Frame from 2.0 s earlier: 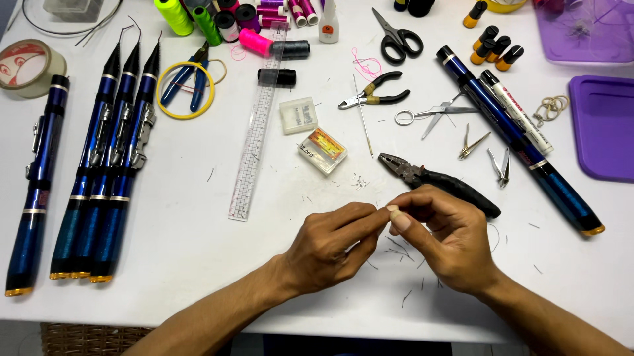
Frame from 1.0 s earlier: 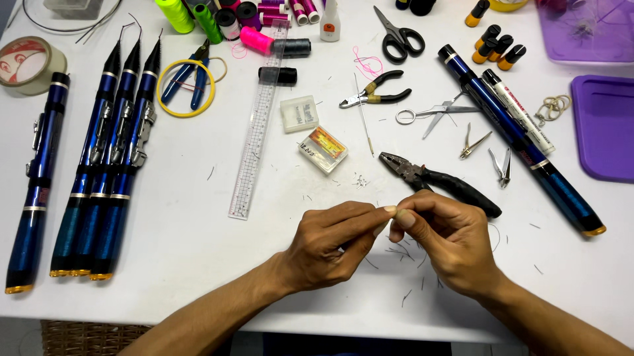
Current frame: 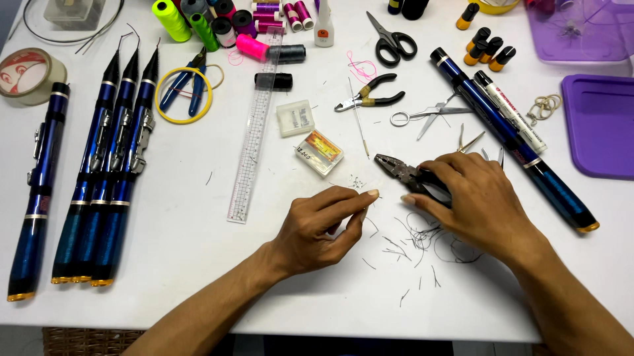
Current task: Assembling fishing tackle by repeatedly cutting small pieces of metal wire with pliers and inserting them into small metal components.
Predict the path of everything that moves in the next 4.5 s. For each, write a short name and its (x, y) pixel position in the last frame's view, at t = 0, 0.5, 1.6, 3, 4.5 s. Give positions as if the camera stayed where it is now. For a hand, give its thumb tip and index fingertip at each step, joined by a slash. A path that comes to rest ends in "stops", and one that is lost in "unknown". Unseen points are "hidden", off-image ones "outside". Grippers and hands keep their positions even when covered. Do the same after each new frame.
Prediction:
black-handled combination pliers: (428, 183) (438, 180) (427, 219) (420, 238) (419, 241)
left hand: (361, 209)/(374, 195) (356, 208)/(367, 199) (351, 213)/(362, 205) (343, 228)/(364, 222) (352, 223)/(364, 222)
right hand: (410, 199)/(424, 168) (428, 192)/(435, 171) (408, 234)/(444, 239) (403, 249)/(442, 254) (398, 252)/(435, 258)

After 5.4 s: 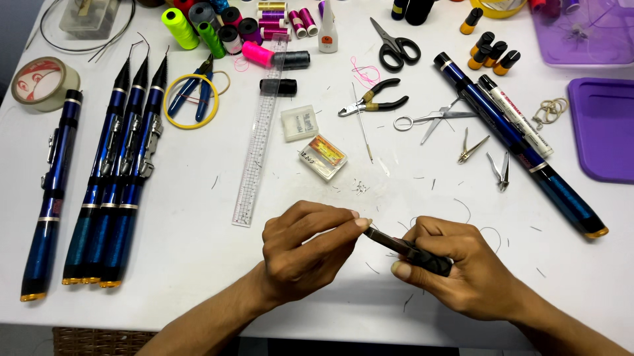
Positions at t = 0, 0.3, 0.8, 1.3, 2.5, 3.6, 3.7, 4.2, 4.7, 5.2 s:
black-handled combination pliers: (416, 254) (418, 255) (417, 237) (417, 238) (413, 247) (413, 249) (414, 249) (418, 246) (430, 244) (416, 241)
clear plastic ruler: (261, 132) (261, 132) (261, 132) (261, 132) (261, 132) (261, 132) (261, 132) (261, 132) (261, 132) (262, 119)
left hand: (353, 221)/(363, 222) (353, 223)/(364, 224) (358, 223)/(357, 224) (353, 220)/(356, 221) (355, 221)/(361, 221) (353, 222)/(362, 221) (353, 222)/(362, 222) (355, 225)/(364, 224) (370, 242)/(372, 242) (284, 148)/(258, 127)
right hand: (394, 269)/(416, 277) (396, 265)/(431, 273) (402, 242)/(442, 253) (398, 246)/(435, 254) (394, 258)/(426, 268) (393, 259)/(418, 265) (391, 258)/(421, 262) (412, 252)/(403, 245) (426, 249)/(415, 242) (411, 245)/(405, 238)

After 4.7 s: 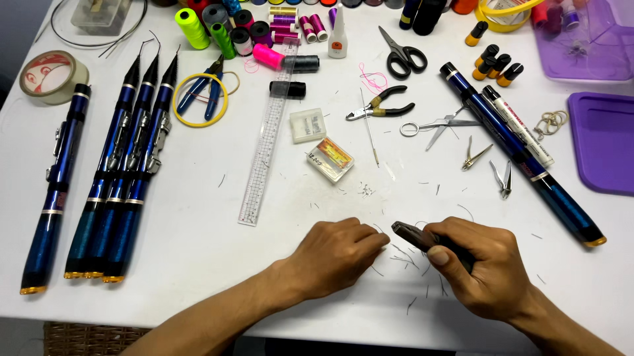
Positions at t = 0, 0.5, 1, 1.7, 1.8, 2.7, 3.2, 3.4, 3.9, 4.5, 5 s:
black-handled combination pliers: (438, 246) (422, 244) (415, 248) (376, 271) (376, 273) (384, 250) (403, 232) (408, 228) (419, 226) (409, 243) (411, 247)
clear plastic ruler: (269, 133) (272, 120) (291, 115) (363, 143) (363, 143) (314, 115) (273, 121) (272, 122) (271, 127) stops
left hand: (376, 244)/(378, 244) (292, 149)/(267, 127) (291, 141)/(285, 127) (343, 195)/(370, 179) (347, 196)/(372, 181) (322, 154)/(305, 131) (281, 136)/(263, 127) (287, 136)/(264, 119) (374, 210)/(368, 183) (369, 210)/(372, 203) (361, 231)/(364, 226)
right hand: (434, 250)/(422, 245) (418, 247)/(411, 241) (406, 252)/(404, 244) (366, 277)/(371, 272) (367, 278)/(359, 268) (371, 258)/(383, 253) (383, 248)/(420, 230) (390, 241)/(441, 248) (398, 234)/(442, 253) (399, 253)/(411, 283) (388, 258)/(418, 260)

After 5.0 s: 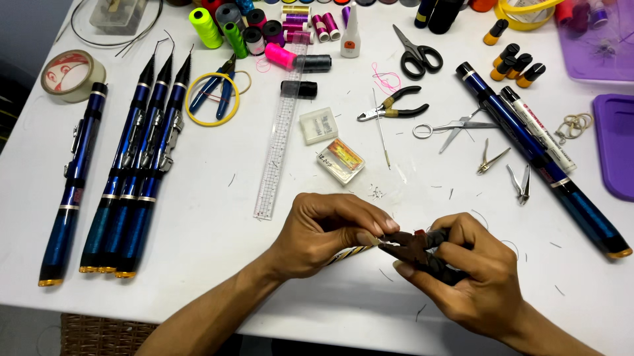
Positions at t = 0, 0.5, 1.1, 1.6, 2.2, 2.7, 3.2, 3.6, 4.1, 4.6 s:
black-handled combination pliers: (424, 254) (420, 258) (435, 227) (443, 211) (446, 200) (445, 199) (442, 197) (442, 198) (442, 199) (441, 213)
black and gold striped pencil: (349, 253) (349, 253) (349, 253) (349, 253) (349, 253) (376, 251) (354, 253) stops
left hand: (373, 238)/(377, 233) (372, 246)/(374, 238) (367, 194)/(369, 191) (377, 186)/(371, 193) (374, 203)/(368, 195) (365, 255)/(361, 252) (359, 195)/(371, 177) (344, 194)/(381, 171) (350, 192)/(383, 173) (372, 200)/(369, 178)
right hand: (400, 265)/(431, 268) (397, 269)/(420, 263) (418, 242)/(448, 250) (426, 224)/(463, 240) (435, 216)/(460, 218) (439, 218)/(451, 204) (440, 217)/(450, 202) (439, 217)/(450, 201) (440, 217)/(450, 202) (427, 227)/(471, 235)

